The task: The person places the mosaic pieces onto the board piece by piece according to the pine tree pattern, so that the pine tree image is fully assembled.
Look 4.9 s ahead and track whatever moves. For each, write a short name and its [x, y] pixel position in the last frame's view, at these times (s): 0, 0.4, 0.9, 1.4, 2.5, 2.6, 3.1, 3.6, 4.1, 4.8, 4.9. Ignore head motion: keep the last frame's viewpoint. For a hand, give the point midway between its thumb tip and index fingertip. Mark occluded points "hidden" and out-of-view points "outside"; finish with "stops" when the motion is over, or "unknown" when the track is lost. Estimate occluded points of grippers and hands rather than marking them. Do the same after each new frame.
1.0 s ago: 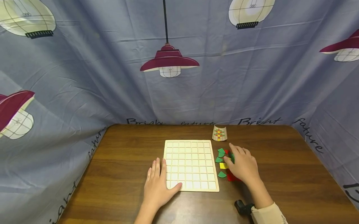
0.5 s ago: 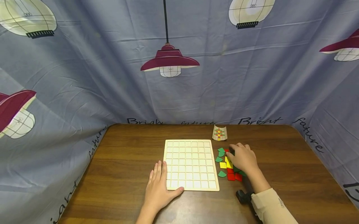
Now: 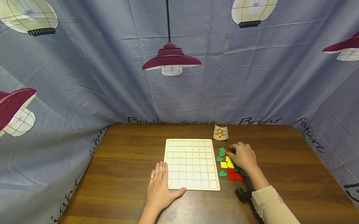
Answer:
red triangle mosaic piece: [228, 150] [227, 150] [229, 149] [218, 142] [190, 141] stops
right hand: [232, 152] [231, 151] [231, 149] [220, 143] [192, 142] [192, 142] [191, 144] [192, 146] [203, 142] [225, 150] [225, 150]

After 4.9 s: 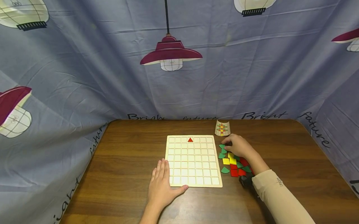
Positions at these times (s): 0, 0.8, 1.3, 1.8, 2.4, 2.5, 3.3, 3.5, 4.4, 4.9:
green quarter-circle mosaic piece: [222, 146] [223, 142] [205, 139] [188, 141] [185, 145] stops
right hand: [227, 147] [224, 142] [207, 139] [190, 141] [187, 146] [187, 147] [187, 147] [187, 147] [223, 144] [245, 147]

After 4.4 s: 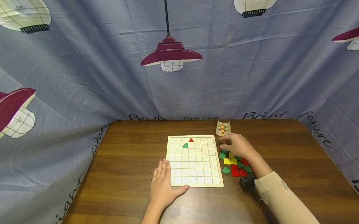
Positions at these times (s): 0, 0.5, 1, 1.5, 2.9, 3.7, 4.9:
red square mosaic piece: hidden hidden [247, 150] [245, 146] [191, 143] [191, 145] [191, 145]
right hand: [224, 143] [245, 147] [250, 152] [247, 148] [192, 145] [192, 146] [195, 148]

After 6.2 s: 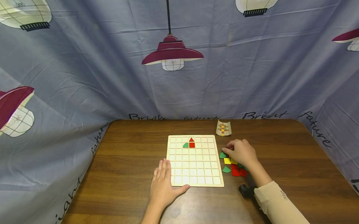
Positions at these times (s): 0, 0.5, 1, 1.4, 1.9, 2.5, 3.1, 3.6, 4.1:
green quarter-circle mosaic piece: [225, 151] [222, 149] [222, 148] [222, 147] [222, 147] [206, 142] [198, 143] stops
right hand: [229, 150] [225, 149] [225, 148] [224, 149] [224, 147] [208, 143] [200, 145] stops

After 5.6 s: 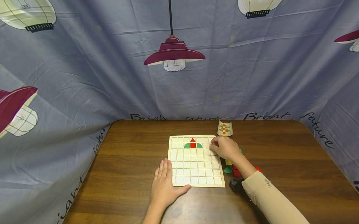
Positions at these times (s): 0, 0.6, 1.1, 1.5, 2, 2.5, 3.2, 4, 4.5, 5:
green quarter-circle mosaic piece: hidden hidden [237, 148] [235, 148] [228, 144] [203, 146] [185, 151] [181, 151] stops
right hand: [214, 147] [241, 153] [239, 150] [236, 149] [228, 145] [204, 148] [185, 153] [182, 154] stops

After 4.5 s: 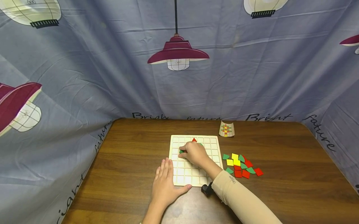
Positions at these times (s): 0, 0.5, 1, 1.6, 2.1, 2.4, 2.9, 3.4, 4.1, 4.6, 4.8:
right hand: [182, 153] [183, 153] [184, 152] [185, 153] [184, 153] [184, 153] [185, 155] [194, 151] [242, 166] [248, 176] [248, 177]

